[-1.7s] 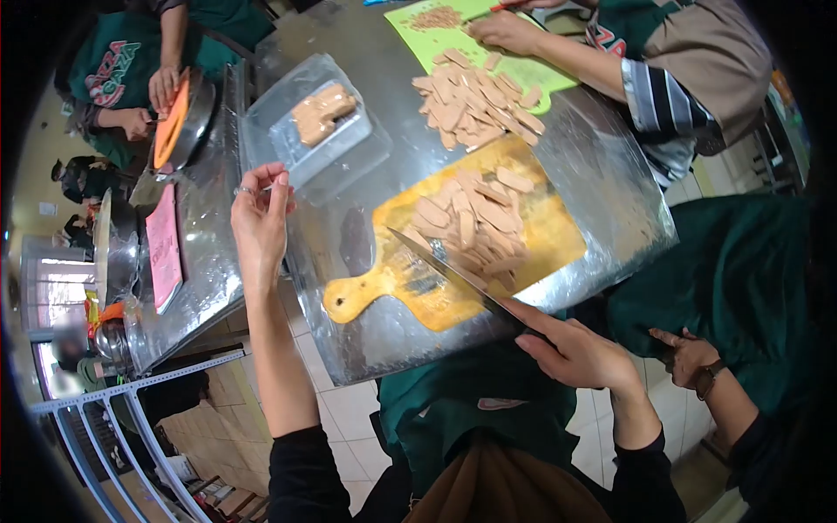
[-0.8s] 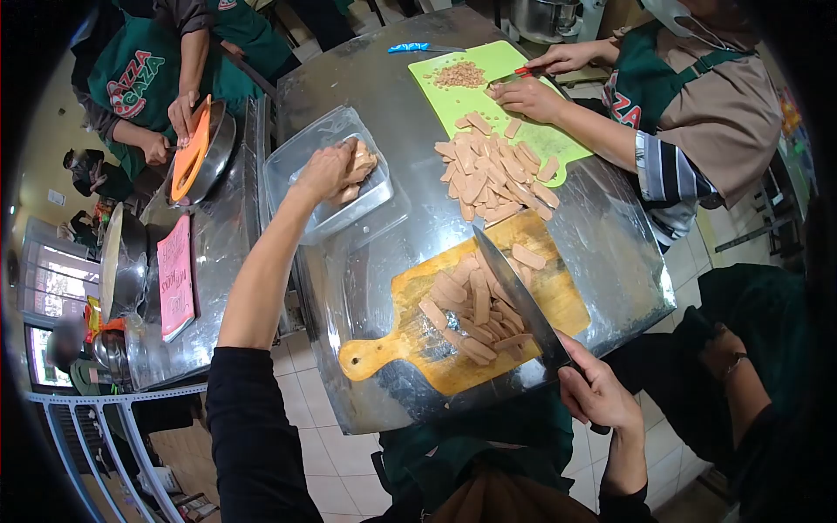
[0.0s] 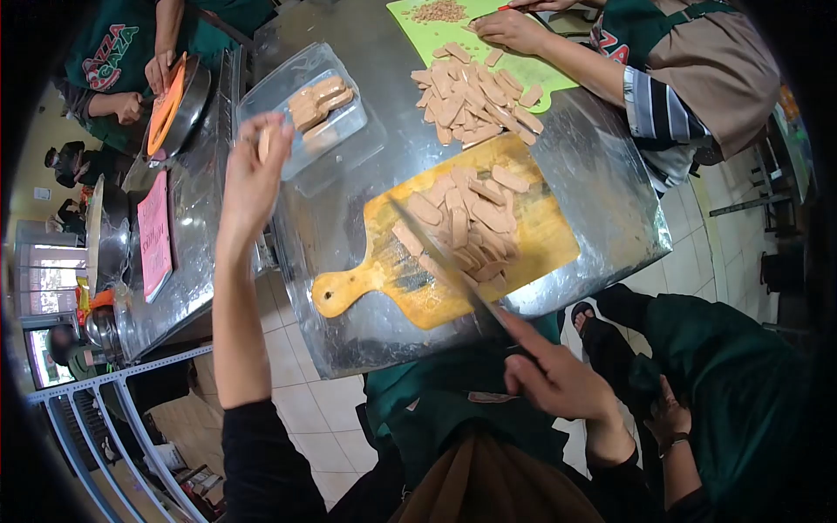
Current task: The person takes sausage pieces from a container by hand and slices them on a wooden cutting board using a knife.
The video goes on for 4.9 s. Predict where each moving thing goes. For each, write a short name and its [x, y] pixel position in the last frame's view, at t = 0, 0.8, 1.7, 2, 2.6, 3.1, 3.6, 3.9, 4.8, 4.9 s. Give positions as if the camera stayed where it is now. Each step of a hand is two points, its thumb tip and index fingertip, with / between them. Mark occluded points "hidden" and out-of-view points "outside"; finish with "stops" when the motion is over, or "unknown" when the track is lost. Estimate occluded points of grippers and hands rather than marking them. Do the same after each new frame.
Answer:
large kitchen knife with black handle: [468, 290] [463, 303] [453, 296] [452, 296] [452, 312] [448, 311] [438, 302] [435, 302] [430, 280] [424, 273]
pale pink sausage piece: [268, 141] [407, 273] [418, 280] [419, 280] [421, 275] [423, 272] [421, 271] [421, 271] [423, 273] [421, 278]
left hand: [289, 125]/[286, 123] [414, 280]/[400, 261] [410, 275]/[400, 268] stops
right hand: [511, 365]/[500, 307] [493, 364]/[488, 307] [485, 361]/[477, 306] [483, 361]/[477, 303] [501, 392]/[484, 339] [499, 394]/[483, 331] [487, 375]/[469, 319] [482, 371]/[466, 321] [469, 343]/[461, 288] [465, 328]/[455, 276]

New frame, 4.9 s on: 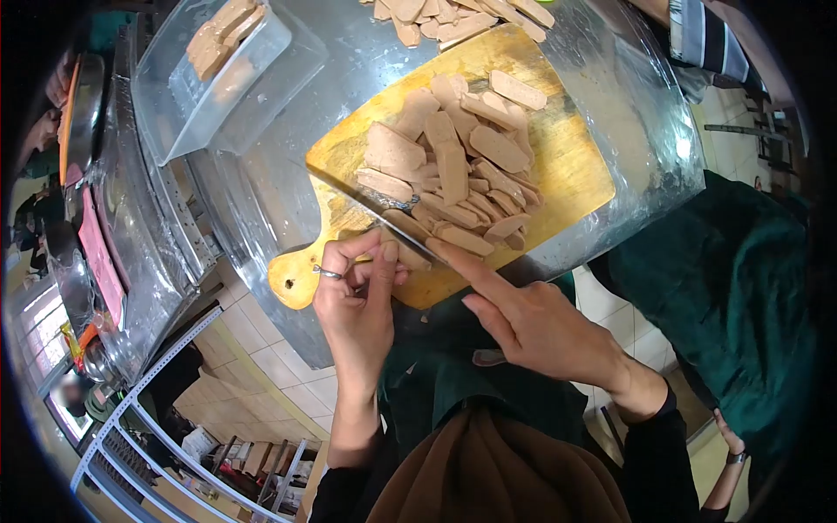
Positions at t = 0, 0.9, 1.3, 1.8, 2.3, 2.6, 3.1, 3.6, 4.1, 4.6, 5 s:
large kitchen knife with black handle: [408, 241] [439, 287] [439, 284] [431, 278] [423, 269] [417, 262] [410, 256] [406, 244] [416, 248] [403, 236] [400, 232]
left hand: [391, 248]/[379, 237] [384, 251]/[374, 243] [383, 249]/[370, 243] [382, 253]/[371, 245] [385, 248]/[374, 240] [387, 249]/[376, 242] [387, 249]/[378, 243] [393, 252]/[383, 239] [417, 265]/[389, 234] stops
right hand: [475, 310]/[452, 238] [516, 373]/[488, 320] [522, 376]/[489, 319] [516, 367]/[479, 313] [502, 361]/[472, 300] [489, 352]/[462, 280] [483, 342]/[456, 272] [481, 331]/[455, 265] [484, 338]/[466, 264] [474, 321]/[448, 254] [464, 310]/[438, 238]

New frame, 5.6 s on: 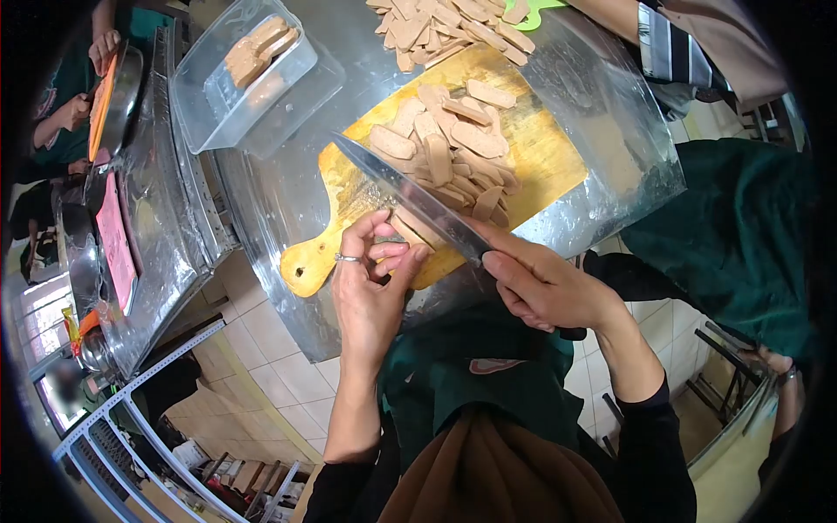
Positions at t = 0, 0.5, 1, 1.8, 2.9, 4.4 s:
large kitchen knife with black handle: [438, 218] [439, 238] [483, 207] [529, 196] [526, 183] [435, 240]
pale pink sausage piece: [409, 233] [414, 241] [385, 197] hidden hidden hidden
pale pink sausage piece: hidden hidden hidden [237, 67] [203, 79] [381, 230]
left hand: [420, 248]/[390, 215] [416, 261]/[406, 238] [372, 211]/[368, 198] [252, 74]/[230, 58] [195, 51]/[195, 59] [383, 229]/[360, 223]
right hand: [491, 266]/[460, 223] [499, 295]/[470, 245] [543, 296]/[521, 241] [563, 261]/[544, 208] [559, 252]/[541, 198] [496, 311]/[475, 252]

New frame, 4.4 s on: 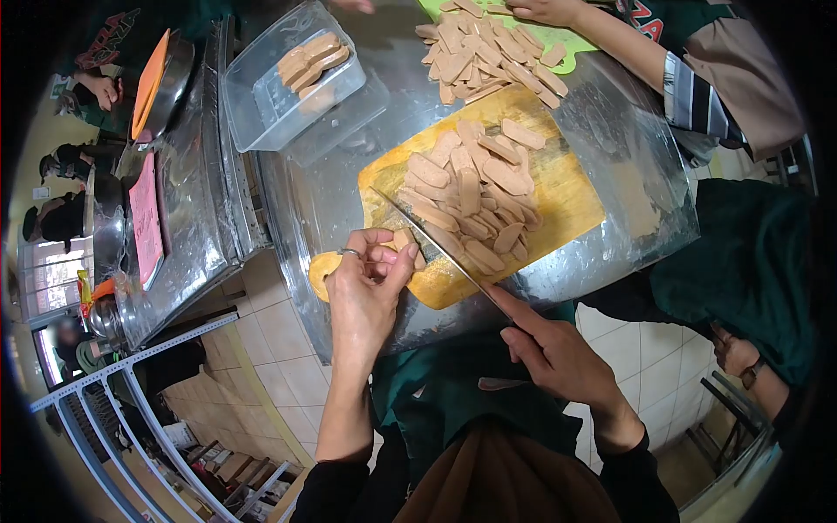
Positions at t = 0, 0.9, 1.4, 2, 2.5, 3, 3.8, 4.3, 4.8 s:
large kitchen knife with black handle: [458, 265] [446, 279] [444, 283] [427, 266] [423, 260] [415, 245] [441, 247] [439, 280] [435, 284]
left hand: [411, 249]/[391, 241] [414, 258]/[402, 250] [414, 258]/[403, 250] [412, 262]/[403, 253] [415, 256]/[404, 249] [418, 255]/[407, 250] [414, 255]/[404, 250] stops
right hand: [506, 337]/[493, 281] [501, 364]/[488, 299] [501, 379]/[484, 316] [480, 355]/[463, 286] [477, 347]/[458, 275] [467, 324]/[452, 258] [495, 328]/[479, 265] [497, 368]/[480, 309] [494, 372]/[473, 308]

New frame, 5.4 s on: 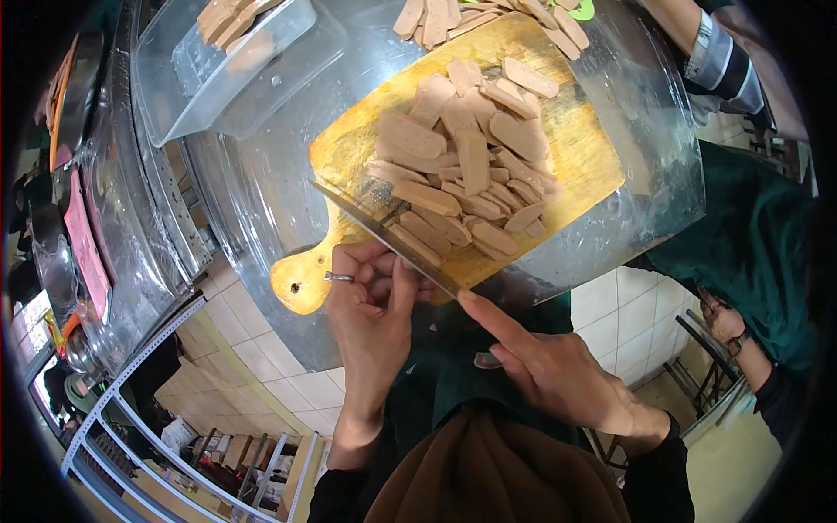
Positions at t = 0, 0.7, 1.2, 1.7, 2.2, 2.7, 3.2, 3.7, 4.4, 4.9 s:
large kitchen knife with black handle: [421, 264] [395, 238] [395, 230] [418, 245] [468, 255] [532, 231] [559, 241] [564, 229] [552, 214] [540, 246]
pale pink sausage piece: [412, 250] [408, 243] [415, 252] [420, 249] [416, 250] [415, 207] hidden hidden hidden hidden
pale pink sausage piece: hidden hidden hidden hidden hidden hidden hidden [220, 33] [235, 38] [171, 34]
left hand: [404, 256]/[391, 246] [406, 253]/[394, 242] [410, 250]/[398, 239] [409, 249]/[396, 242] [408, 247]/[394, 237] [422, 260]/[401, 228] [427, 226]/[406, 204] [228, 33]/[224, 21] [246, 49]/[243, 44] [205, 4]/[193, 19]
right hand: [495, 356]/[478, 286] [467, 326]/[447, 251] [454, 302]/[431, 225] [491, 325]/[465, 258] [520, 304]/[492, 238] [582, 314]/[563, 247] [592, 310]/[582, 238] [596, 308]/[588, 234] [585, 299]/[576, 224] [576, 344]/[571, 271]

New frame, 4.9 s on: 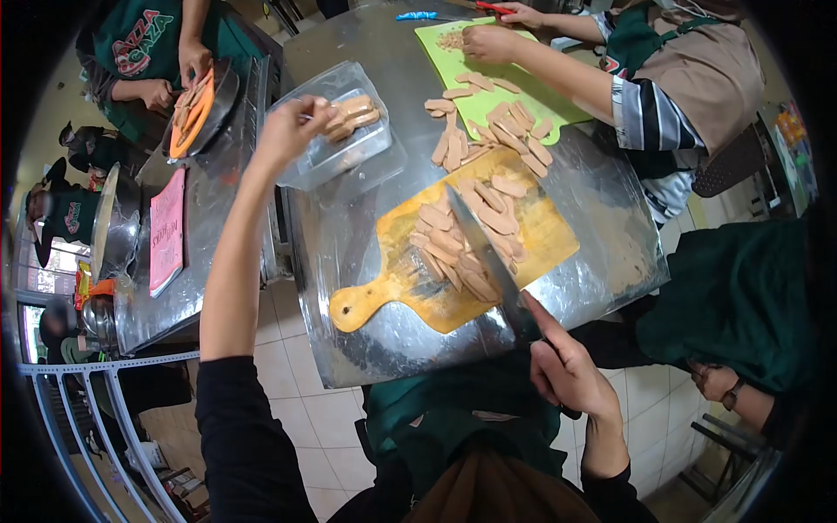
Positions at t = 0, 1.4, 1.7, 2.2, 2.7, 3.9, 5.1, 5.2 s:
large kitchen knife with black handle: [501, 281] [465, 340] [478, 309] [477, 308] [476, 307] [456, 323] [435, 298] [440, 299]
pale pink sausage piece: [311, 120] [424, 280] stops
left hand: [335, 112]/[322, 116] [417, 281]/[406, 266] [411, 280]/[407, 270] [415, 274]/[406, 260] [372, 305]/[365, 293] [417, 285]/[407, 273] stops
right hand: [531, 354]/[524, 300] [509, 402]/[497, 350] [520, 381]/[510, 331] [514, 380]/[508, 331] [512, 378]/[505, 328] [505, 401]/[487, 341] [478, 362]/[466, 307] [478, 361]/[468, 304]

